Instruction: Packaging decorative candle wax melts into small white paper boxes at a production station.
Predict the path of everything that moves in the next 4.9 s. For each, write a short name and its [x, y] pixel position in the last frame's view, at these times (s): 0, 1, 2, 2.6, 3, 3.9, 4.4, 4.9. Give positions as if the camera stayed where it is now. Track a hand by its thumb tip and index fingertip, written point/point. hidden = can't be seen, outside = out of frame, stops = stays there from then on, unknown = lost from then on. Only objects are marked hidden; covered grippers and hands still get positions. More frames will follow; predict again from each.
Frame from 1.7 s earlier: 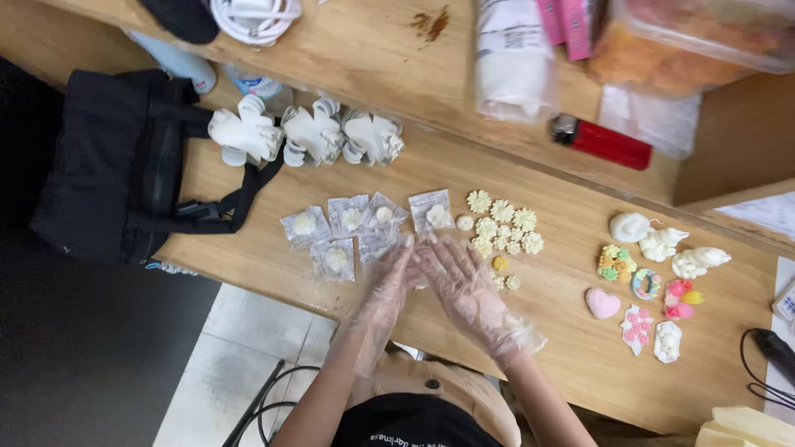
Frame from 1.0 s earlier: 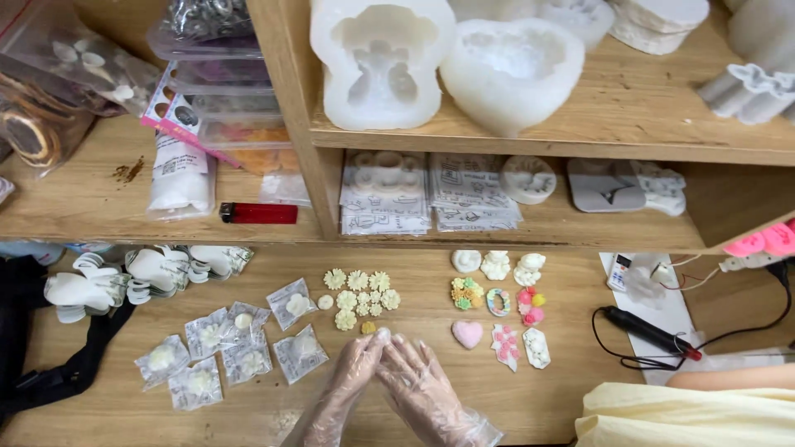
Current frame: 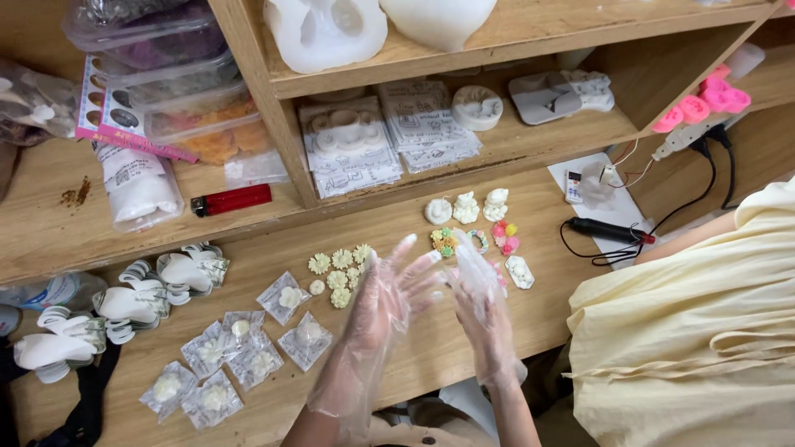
clear plastic gloves: [422, 317] [464, 281] [460, 265] [470, 264] [446, 275] [525, 287] [491, 246] [616, 267]
small round white silicone mold: [477, 107] [477, 107] [477, 107] [477, 107] [477, 107] [477, 107] [477, 107] [451, 117]
left hand: [372, 260]/[408, 240] [389, 277]/[447, 283] [467, 313]/[468, 294] [471, 318]/[482, 285] [432, 302]/[438, 272] [464, 305]/[434, 285] [425, 318]/[425, 313] [478, 320]/[501, 324]
right hand: [490, 298]/[475, 281] [503, 259]/[503, 248] [489, 291]/[474, 276] [499, 266]/[485, 243] [469, 306]/[467, 291] [521, 323]/[522, 302] [597, 275]/[568, 279] [452, 158]/[463, 113]

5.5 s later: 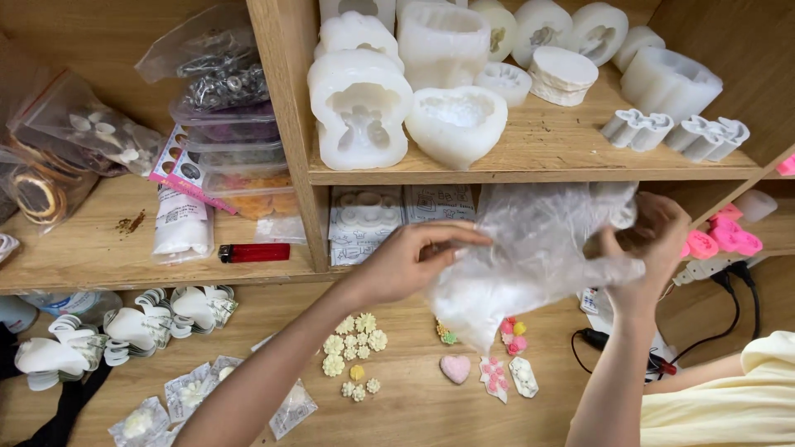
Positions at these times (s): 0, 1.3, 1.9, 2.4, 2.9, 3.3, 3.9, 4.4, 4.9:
clear plastic gloves: [528, 255] [487, 216] hidden hidden hidden hidden hidden hidden hidden
white petal-fold paper box with green print: [202, 307] [202, 307] [202, 307] [207, 283] [225, 308] [242, 333] [276, 381] [298, 402] [286, 395]
wrapped wax melt packet: [294, 410] [294, 410] [294, 410] [294, 410] [294, 410] [294, 410] [294, 410] [294, 410] [313, 354]
left hand: [460, 262]/[489, 246] [422, 331]/[438, 311] [171, 416]/[180, 406] [132, 443]/[137, 438] [150, 424]/[156, 418] [176, 426]/[182, 420] [256, 410]/[262, 410] [309, 371]/[305, 381] [317, 367]/[308, 375]
right hand: [601, 217]/[646, 204] [406, 377]/[410, 326] [252, 345]/[252, 328] [224, 305]/[229, 292] [227, 317]/[236, 304] [248, 298]/[248, 281] [300, 432]/[288, 413] outside/[312, 419] [332, 357]/[331, 344]

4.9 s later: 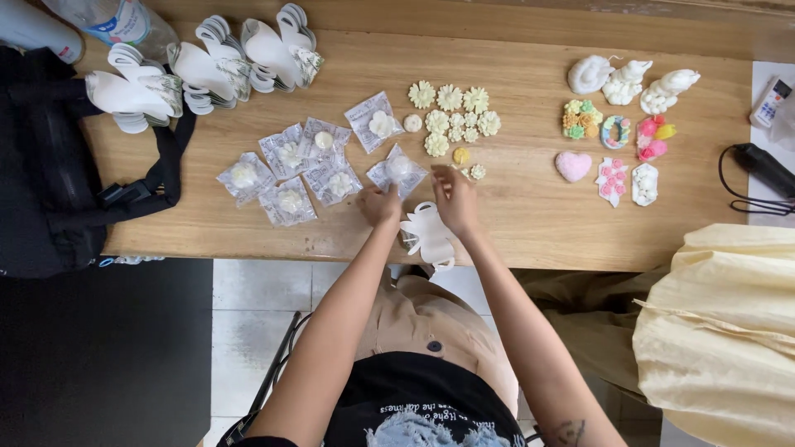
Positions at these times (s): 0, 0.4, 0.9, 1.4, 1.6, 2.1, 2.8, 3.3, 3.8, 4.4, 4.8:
white petal-fold paper box with green print: [429, 233] [429, 233] [429, 233] [434, 223] [425, 225] [425, 218] [433, 211] [440, 225] [443, 224] [438, 219] [430, 229]
wrapped wax melt packet: [397, 171] [409, 174] [433, 193] [476, 216] [430, 224] [432, 220] [436, 211] [439, 224] [439, 222] hidden hidden
left hand: [394, 184]/[382, 191] [393, 177]/[390, 177] [428, 203]/[424, 187] [437, 254]/[427, 219] [425, 243]/[414, 222] [396, 227]/[403, 211] [416, 217]/[393, 187] [421, 207]/[414, 200] [418, 218]/[410, 190] [437, 238]/[443, 200] [413, 218]/[398, 185]
right hand: [436, 181]/[434, 166] [427, 164]/[431, 175] [464, 183]/[462, 179] [491, 207]/[479, 209] [451, 208]/[447, 216] [442, 205]/[445, 202] [462, 231]/[495, 213] [461, 245]/[469, 248] [459, 234]/[472, 234] [437, 236]/[446, 219] [449, 233]/[447, 220]

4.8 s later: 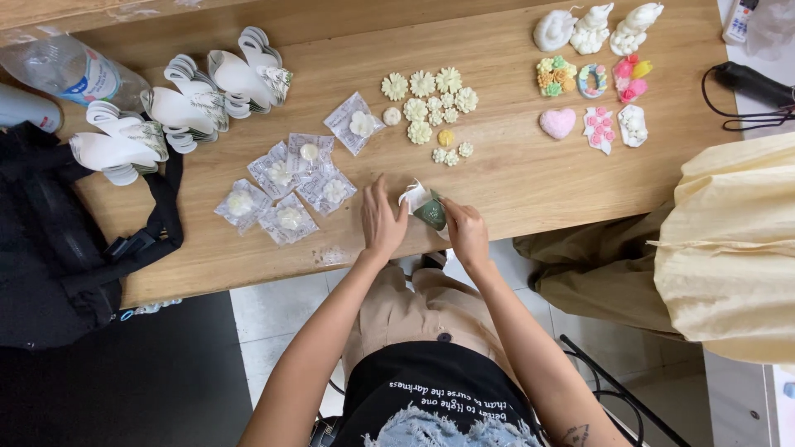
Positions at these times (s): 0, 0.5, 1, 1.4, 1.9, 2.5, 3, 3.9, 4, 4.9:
white petal-fold paper box with green print: [426, 209] [426, 207] [433, 206] [446, 210] [441, 209] [435, 192] [426, 188] stops
left hand: [410, 203]/[390, 173] [411, 209]/[412, 181] [428, 214]/[426, 182] [432, 212]/[436, 195] [437, 211]/[432, 203] [417, 183]/[424, 166] [434, 244]/[424, 231] [405, 199]/[394, 176] [410, 202]/[395, 171] [425, 211]/[407, 171]
right hand: [447, 211]/[442, 198] [440, 208]/[435, 200] [443, 208]/[450, 192] [453, 208]/[461, 201] [449, 208]/[453, 196] [461, 198]/[441, 161] [452, 190]/[434, 164] [437, 203]/[433, 168] [436, 202]/[433, 168] [435, 205]/[436, 175]

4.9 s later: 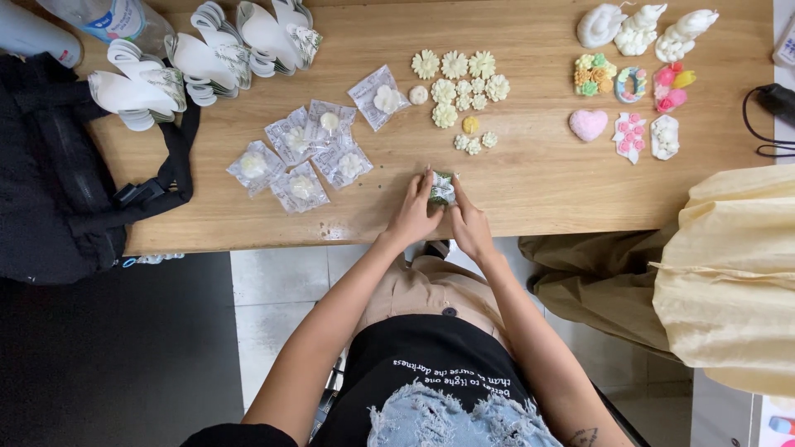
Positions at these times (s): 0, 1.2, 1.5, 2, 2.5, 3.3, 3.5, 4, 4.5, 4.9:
white petal-fold paper box with green print: [441, 189] [435, 192] [437, 183] [526, 177] [517, 168] [497, 147] stops
white petal-fold paper box with green print: [277, 32] [277, 32] [277, 32] [277, 32] [277, 32] [277, 32] [277, 32] outside [272, 13] [326, 169]
left hand: [442, 209]/[429, 167] [437, 217]/[407, 177] [433, 215]/[399, 177] [428, 247]/[393, 216] [366, 215]/[346, 193] [282, 202]/[262, 171] [278, 205]/[257, 171] [286, 207]/[267, 176] [294, 202]/[285, 181] [340, 194]/[342, 186]
right hand: [453, 204]/[458, 174] [442, 218]/[459, 171] [449, 206]/[453, 168] [521, 196]/[556, 156] [461, 174]/[474, 154] [286, 13]/outside [298, 0]/outside outside outside/[365, 5] [386, 149]/[387, 143]

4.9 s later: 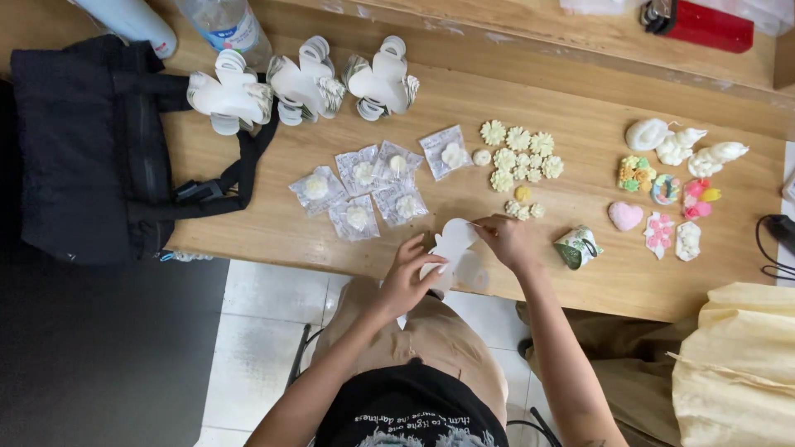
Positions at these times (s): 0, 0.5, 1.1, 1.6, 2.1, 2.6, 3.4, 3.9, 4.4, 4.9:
white petal-fold paper box with green print: [450, 252] [492, 271] [492, 271] [492, 271] [492, 271] [492, 271] [473, 250] [470, 251] [473, 251] [482, 247]
wrapped white flower wax melt packet: [446, 153] [446, 153] [438, 162] [456, 194] [488, 221] [507, 222] [502, 235] [463, 259] [464, 257] [469, 255]
left hand: [437, 271]/[438, 262] [419, 291]/[420, 275] [413, 262]/[409, 247] [447, 223]/[425, 196] [489, 226]/[485, 209] [510, 242]/[507, 217] [461, 267]/[454, 236] [428, 263]/[433, 242] [432, 268]/[436, 247] [442, 252]/[437, 228]
right hand: [478, 230]/[478, 224] [462, 172]/[480, 145] [445, 175]/[467, 135] [470, 207]/[470, 200] [521, 231]/[512, 243] [535, 233]/[520, 234] [517, 240]/[515, 235] [477, 262]/[488, 248] [471, 254]/[491, 249] [496, 273]/[512, 274]

